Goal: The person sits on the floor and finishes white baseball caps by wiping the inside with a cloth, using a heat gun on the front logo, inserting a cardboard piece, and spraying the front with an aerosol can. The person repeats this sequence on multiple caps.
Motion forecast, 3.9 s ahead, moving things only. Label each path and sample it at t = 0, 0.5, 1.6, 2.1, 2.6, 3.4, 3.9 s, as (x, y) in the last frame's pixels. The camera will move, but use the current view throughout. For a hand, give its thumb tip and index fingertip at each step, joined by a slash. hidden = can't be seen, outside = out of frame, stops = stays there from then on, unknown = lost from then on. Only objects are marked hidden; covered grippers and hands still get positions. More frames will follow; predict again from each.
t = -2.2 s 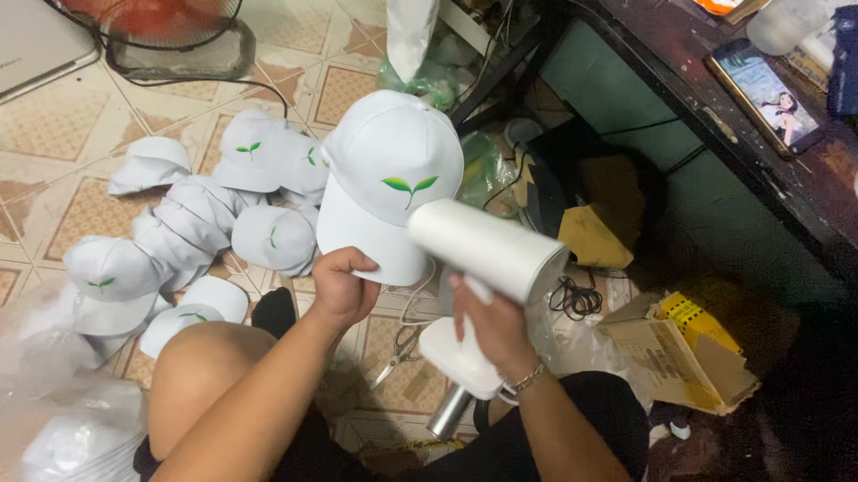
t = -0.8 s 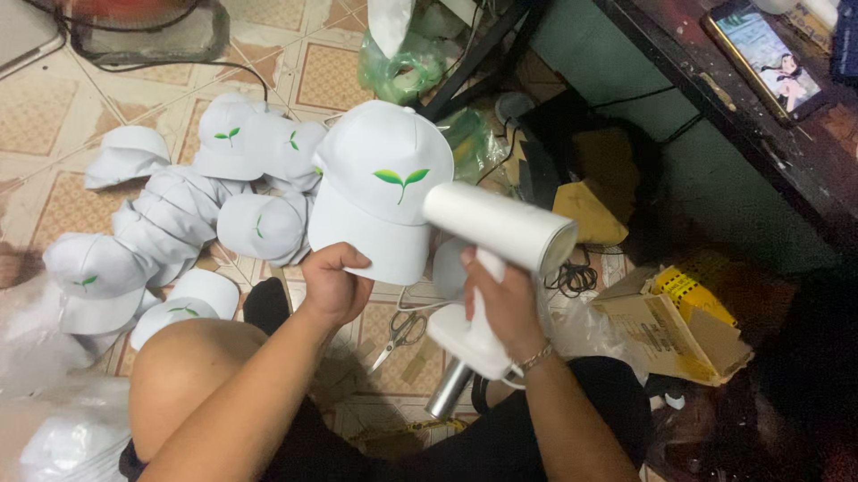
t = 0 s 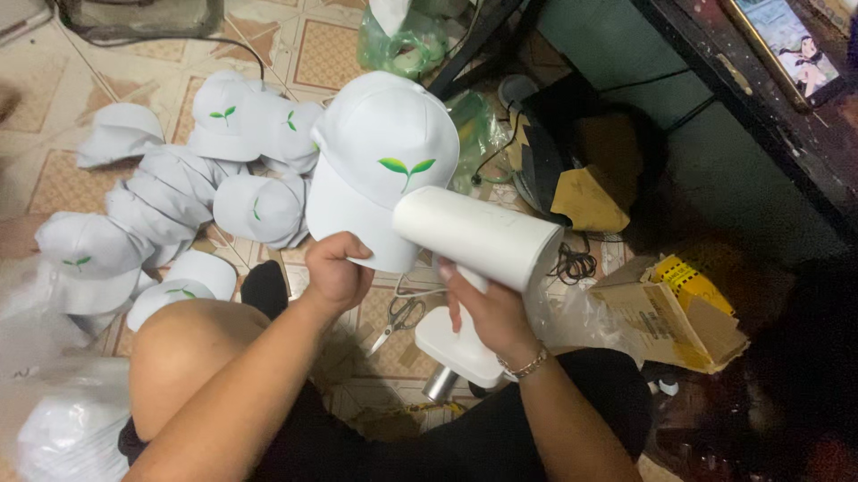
white baseball cap with green sprout logo: (381, 169) (386, 174) (398, 182) (401, 191) (402, 192) (406, 222) (416, 220)
white handheld heat gun: (477, 252) (502, 239) (501, 250) (497, 258) (507, 252) (467, 281) (466, 276)
left hand: (359, 247)/(365, 239) (361, 246)/(362, 248) (364, 252)/(375, 237) (371, 250)/(380, 241) (373, 253)/(384, 238) (386, 251)/(395, 235) (394, 257)/(406, 237)
right hand: (451, 265)/(444, 268) (468, 258)/(464, 265) (475, 268)/(466, 279) (474, 270)/(465, 282) (474, 269)/(468, 278) (470, 315)/(477, 288) (473, 299)/(474, 267)

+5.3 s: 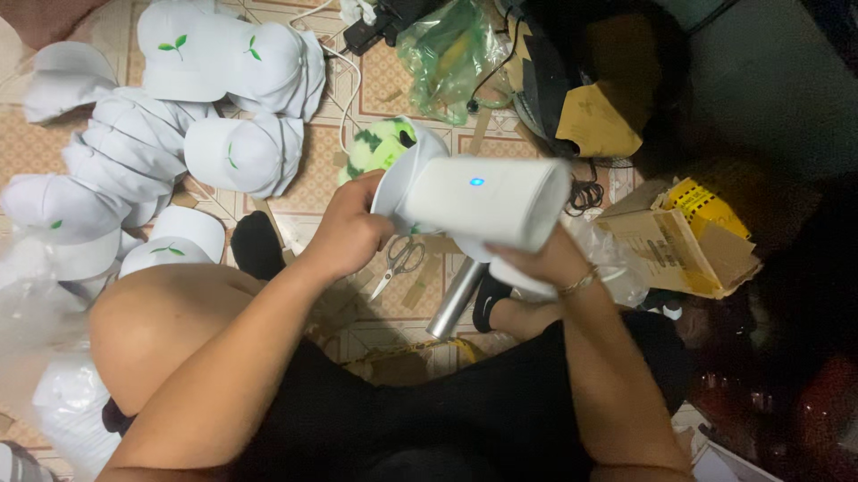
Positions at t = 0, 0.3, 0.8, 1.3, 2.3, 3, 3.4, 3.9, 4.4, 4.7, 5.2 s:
white baseball cap with green sprout logo: (405, 174) (410, 179) (393, 166) (391, 171) (375, 159) (384, 155) (392, 161) (367, 135) (356, 147) stops
white handheld heat gun: (488, 206) (511, 179) (466, 220) (503, 178) (493, 184) (517, 173) (514, 167) (570, 151) (496, 176) (472, 199) (480, 203)
green watermelon-patterned plush ball: (379, 146) (382, 144) (366, 149) (359, 138) (342, 117) (353, 103) (356, 124) hidden hidden hidden hidden
left hand: (390, 225)/(406, 195) (399, 225)/(409, 194) (375, 220)/(396, 199) (372, 172)/(398, 181) (343, 171)/(368, 160) (334, 177)/(350, 159) (367, 189)/(386, 182) (312, 193)/(338, 149) (312, 209)/(350, 143) (302, 213)/(339, 137) (320, 210)/(348, 148)
right hand: (485, 244)/(487, 199) (492, 230)/(504, 224) (474, 239)/(483, 183) (476, 224)/(484, 213) (478, 223)/(483, 218) (496, 215)/(485, 200) (483, 215)/(477, 204) (526, 184)/(526, 173) (467, 217)/(477, 239) (444, 227)/(446, 235) (445, 241)/(437, 224)

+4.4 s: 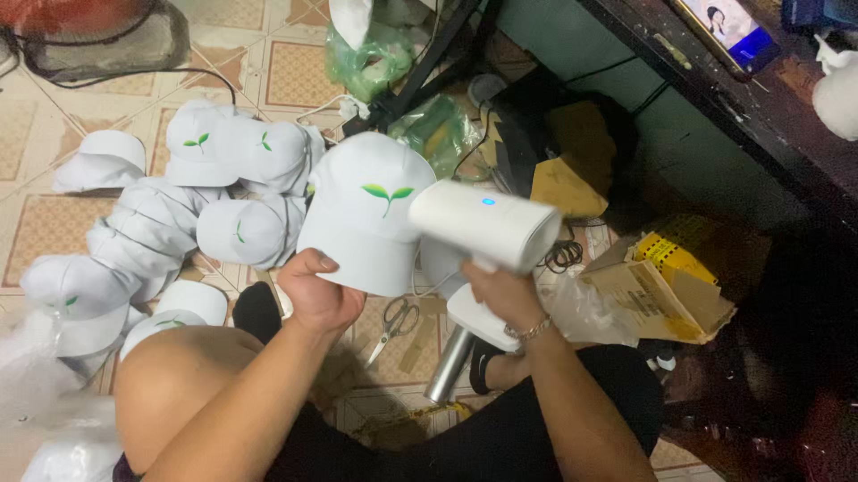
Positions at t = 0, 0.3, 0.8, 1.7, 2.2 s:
white handheld heat gun: (485, 236) (465, 256) (471, 258) (456, 269) (484, 244)
right hand: (461, 272)/(471, 292) (441, 281)/(443, 289) (442, 292)/(434, 278) (436, 295)/(429, 282) (459, 276)/(453, 264)

